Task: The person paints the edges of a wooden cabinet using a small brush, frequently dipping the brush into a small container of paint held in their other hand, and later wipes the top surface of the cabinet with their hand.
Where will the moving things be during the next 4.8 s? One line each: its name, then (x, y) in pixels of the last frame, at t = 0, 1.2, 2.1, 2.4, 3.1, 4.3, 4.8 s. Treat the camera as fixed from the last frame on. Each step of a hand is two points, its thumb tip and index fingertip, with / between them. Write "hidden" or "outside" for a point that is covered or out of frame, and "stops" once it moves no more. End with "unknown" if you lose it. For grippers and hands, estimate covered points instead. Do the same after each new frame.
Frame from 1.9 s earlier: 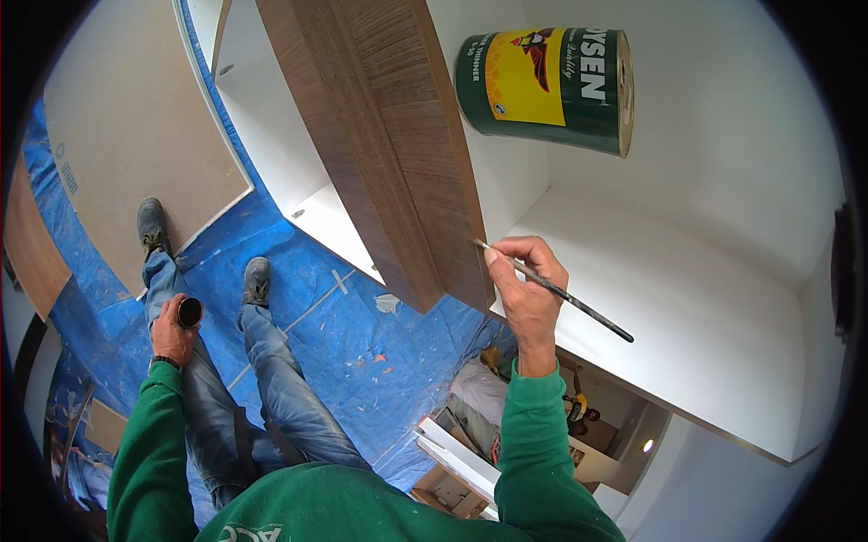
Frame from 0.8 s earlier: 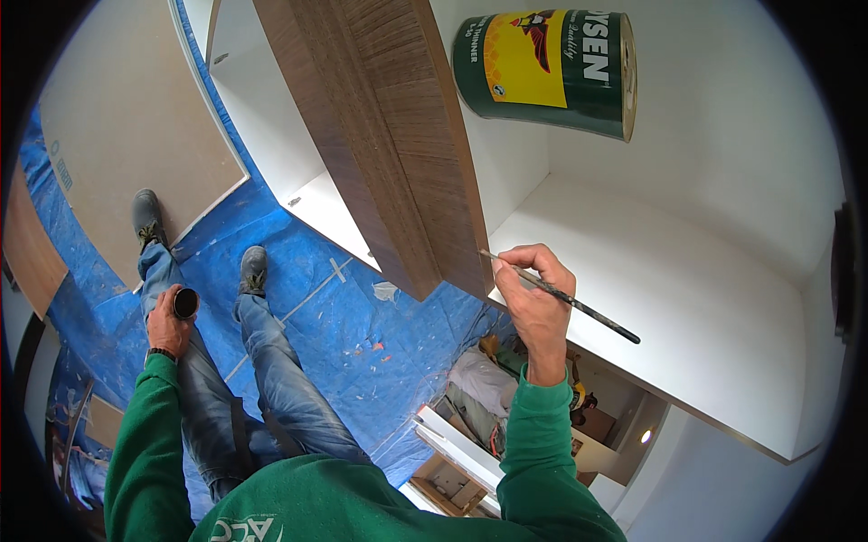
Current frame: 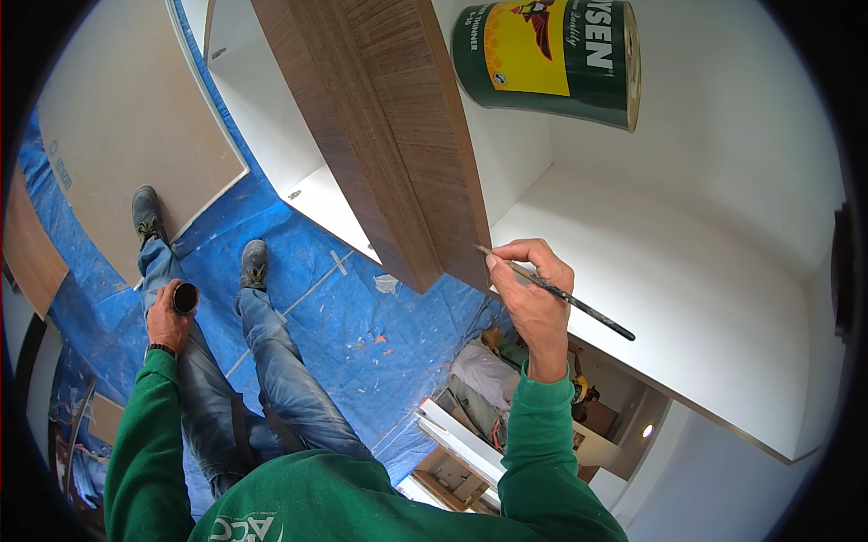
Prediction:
small black paintbrush: (557, 291) (530, 387) (527, 463) (524, 471) (479, 486) (572, 288) (567, 289)
small metal paint can: (182, 298) (173, 289) (428, 457) (423, 462) (353, 469) (260, 326) (260, 326)
left hand: (188, 312)/(177, 281) (184, 296)/(168, 268) (414, 448)/(457, 449) (401, 454)/(453, 455) (328, 450)/(363, 467) (268, 339)/(254, 315) (267, 339)/(253, 315)
right hand: (496, 263)/(500, 257) (465, 370)/(478, 360) (488, 478)/(498, 473) (481, 484)/(492, 482) (418, 512)/(426, 498) (534, 288)/(541, 280) (528, 294)/(535, 283)

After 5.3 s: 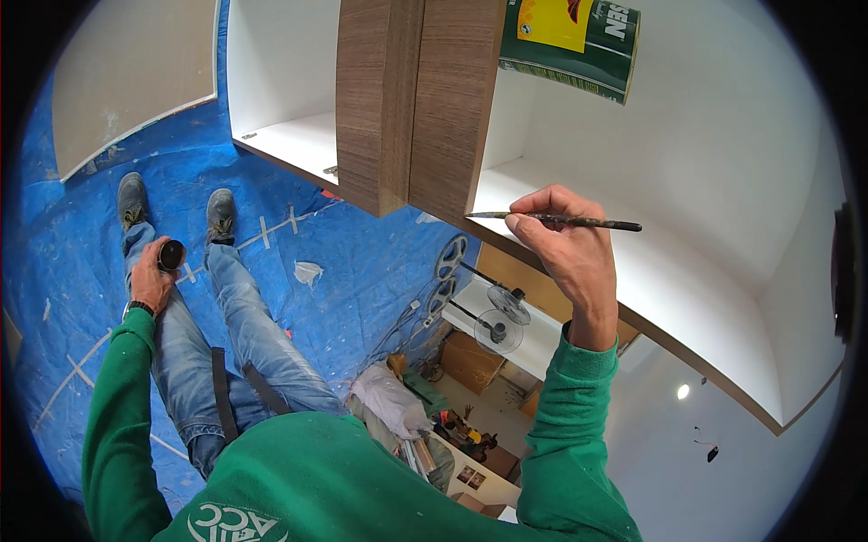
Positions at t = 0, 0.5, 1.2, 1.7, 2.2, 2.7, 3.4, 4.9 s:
small black paintbrush: (556, 220) (555, 220) (556, 220) (556, 219) (556, 213) (562, 207) (568, 203) (332, 381)
small metal paint can: (170, 255) (169, 254) (169, 254) (169, 254) (170, 252) (170, 252) (173, 252) (26, 247)
left hand: (171, 275)/(165, 239) (173, 274)/(165, 237) (172, 273)/(166, 237) (173, 271)/(166, 236) (173, 271)/(167, 236) (173, 271)/(167, 236) (177, 271)/(169, 235) (43, 268)/(28, 231)
right hand: (517, 219)/(518, 215) (515, 218)/(519, 216) (516, 217)/(520, 216) (518, 213)/(520, 214) (518, 206)/(523, 206) (525, 195)/(530, 193) (531, 186)/(534, 185) (315, 370)/(313, 366)

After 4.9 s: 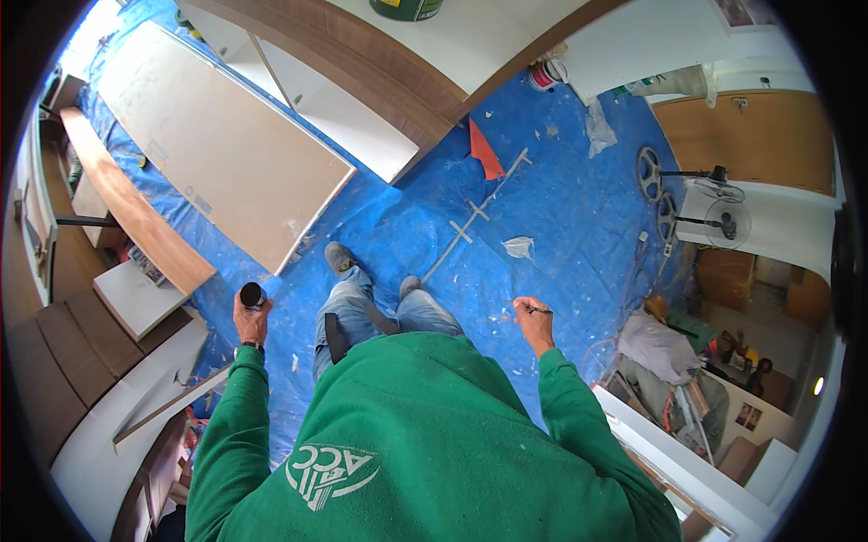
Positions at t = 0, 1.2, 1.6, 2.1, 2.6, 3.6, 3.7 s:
small black paintbrush: (534, 309) (494, 299) hidden hidden hidden hidden hidden
small metal paint can: (252, 295) (270, 315) hidden hidden hidden (337, 248) (328, 245)
left hand: (270, 302)/(251, 288) (295, 316)/(272, 308) (270, 279)/(250, 268) (293, 233)/(272, 220) (365, 211)/(337, 206) (360, 217)/(336, 215) (345, 221)/(323, 219)
right hand: (514, 302)/(514, 302) (479, 293)/(477, 294) (450, 278)/(451, 277) (467, 245)/(470, 244) (535, 174)/(536, 175) (555, 159)/(556, 156) (567, 154)/(570, 151)

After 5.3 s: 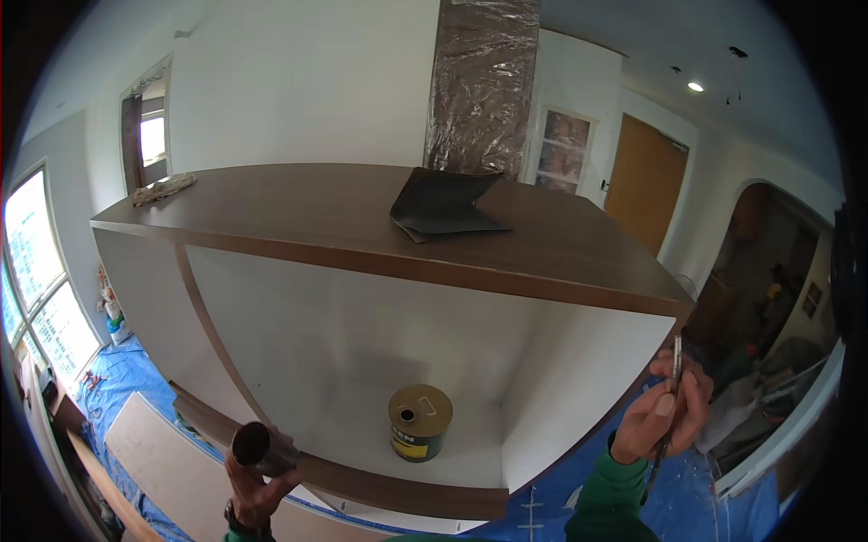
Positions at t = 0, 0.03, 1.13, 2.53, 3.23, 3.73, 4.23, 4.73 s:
small black paintbrush: (669, 413) (668, 413) (675, 434) (219, 455) (96, 387) (100, 367) (122, 314) (124, 312)
small metal paint can: (263, 449) (257, 442) (233, 161) (191, 474) (89, 400) (100, 345) (113, 309) (120, 310)
left hand: (304, 480)/(273, 441) (303, 474)/(272, 428) (225, 190)/(255, 138) (196, 493)/(196, 450) (95, 411)/(97, 391) (86, 359)/(92, 359) (116, 307)/(124, 303) (116, 316)/(128, 307)
right hand: (671, 407)/(688, 373) (671, 405)/(687, 370) (676, 357)/(688, 343) (214, 456)/(208, 443) (100, 398)/(94, 383) (117, 343)/(109, 328) (118, 321)/(118, 310) (110, 276)/(112, 258)

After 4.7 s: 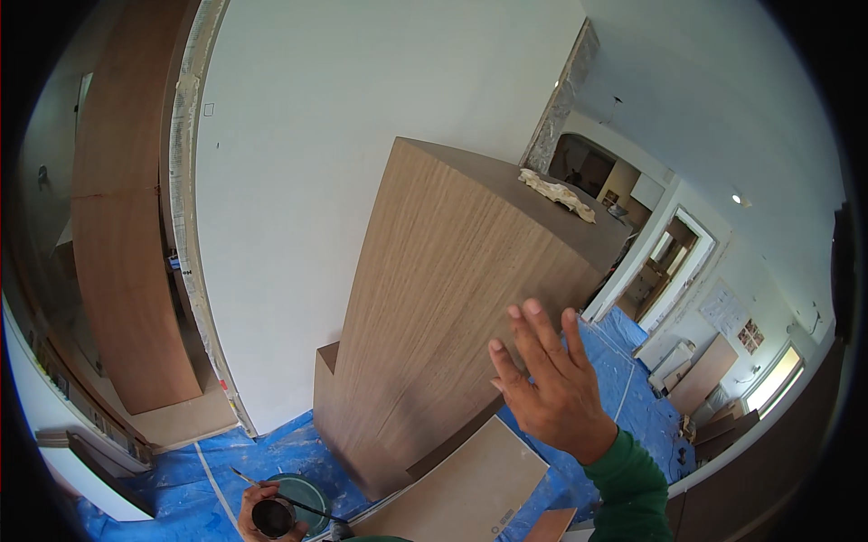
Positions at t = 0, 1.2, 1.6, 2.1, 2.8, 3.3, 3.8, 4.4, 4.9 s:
small black paintbrush: (290, 501) (218, 380) (216, 385) (210, 375) (204, 385) (246, 440) (275, 459) (243, 441) (244, 455)
small metal paint can: (273, 516) (209, 382) (198, 379) (194, 374) (183, 373) (218, 429) (252, 446) (230, 430) (230, 448)
left hand: (298, 529)/(273, 490) (209, 407)/(218, 372) (209, 396)/(215, 362) (202, 398)/(211, 365) (192, 398)/(202, 367) (232, 454)/(238, 418) (261, 474)/(272, 441) (236, 454)/(239, 424) (232, 467)/(244, 445)
right hand: (503, 380)/(501, 342) (387, 202)/(403, 160) (420, 208)/(444, 166) (508, 276)/(553, 244) (439, 383)/(465, 360) (331, 506)/(334, 497) outside (313, 516)/(328, 523) (320, 499)/(321, 501)

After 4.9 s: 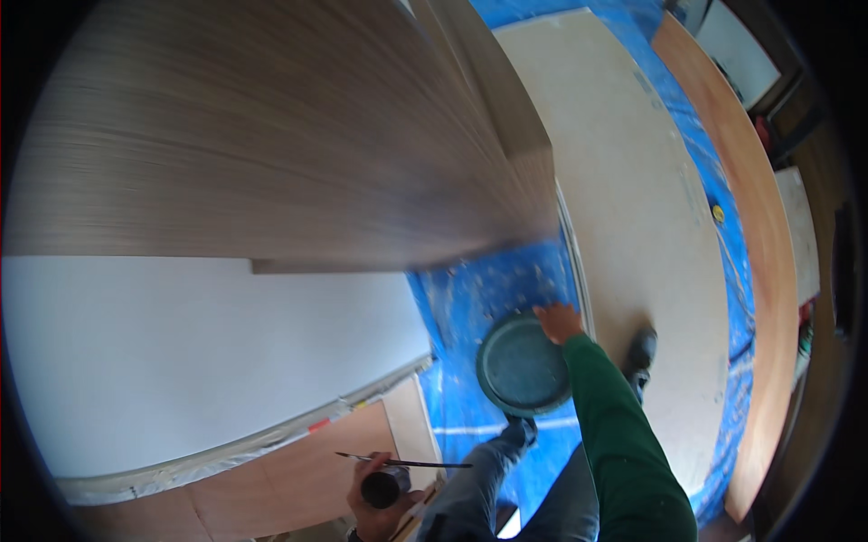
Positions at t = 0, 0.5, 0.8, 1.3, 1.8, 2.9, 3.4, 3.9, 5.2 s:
small black paintbrush: (404, 463) (417, 482) (423, 495) (555, 529) (498, 374) (737, 497) (752, 492) hidden (516, 523)
small metal paint can: (385, 486) (401, 506) (411, 523) outside (511, 400) (739, 512) (761, 508) hidden outside
dark green lidded bucket: (526, 364) (522, 370) (569, 375) (721, 372) (807, 231) (759, 87) (685, 127) (654, 192) (750, 182)
left hand: (421, 492)/(386, 458) (449, 506)/(405, 471) (465, 522)/(401, 491) outside/(520, 529) (587, 377)/(474, 370) (762, 468)/(728, 506) (778, 468)/(744, 510) unknown
right hand: (536, 314)/(539, 310) (549, 372)/(552, 374) (545, 368)/(553, 372) (669, 337)/(679, 340) (766, 231)/(774, 232) (706, 112)/(710, 110) (676, 148)/(670, 136) (657, 181)/(653, 180) (807, 252)/(800, 250)

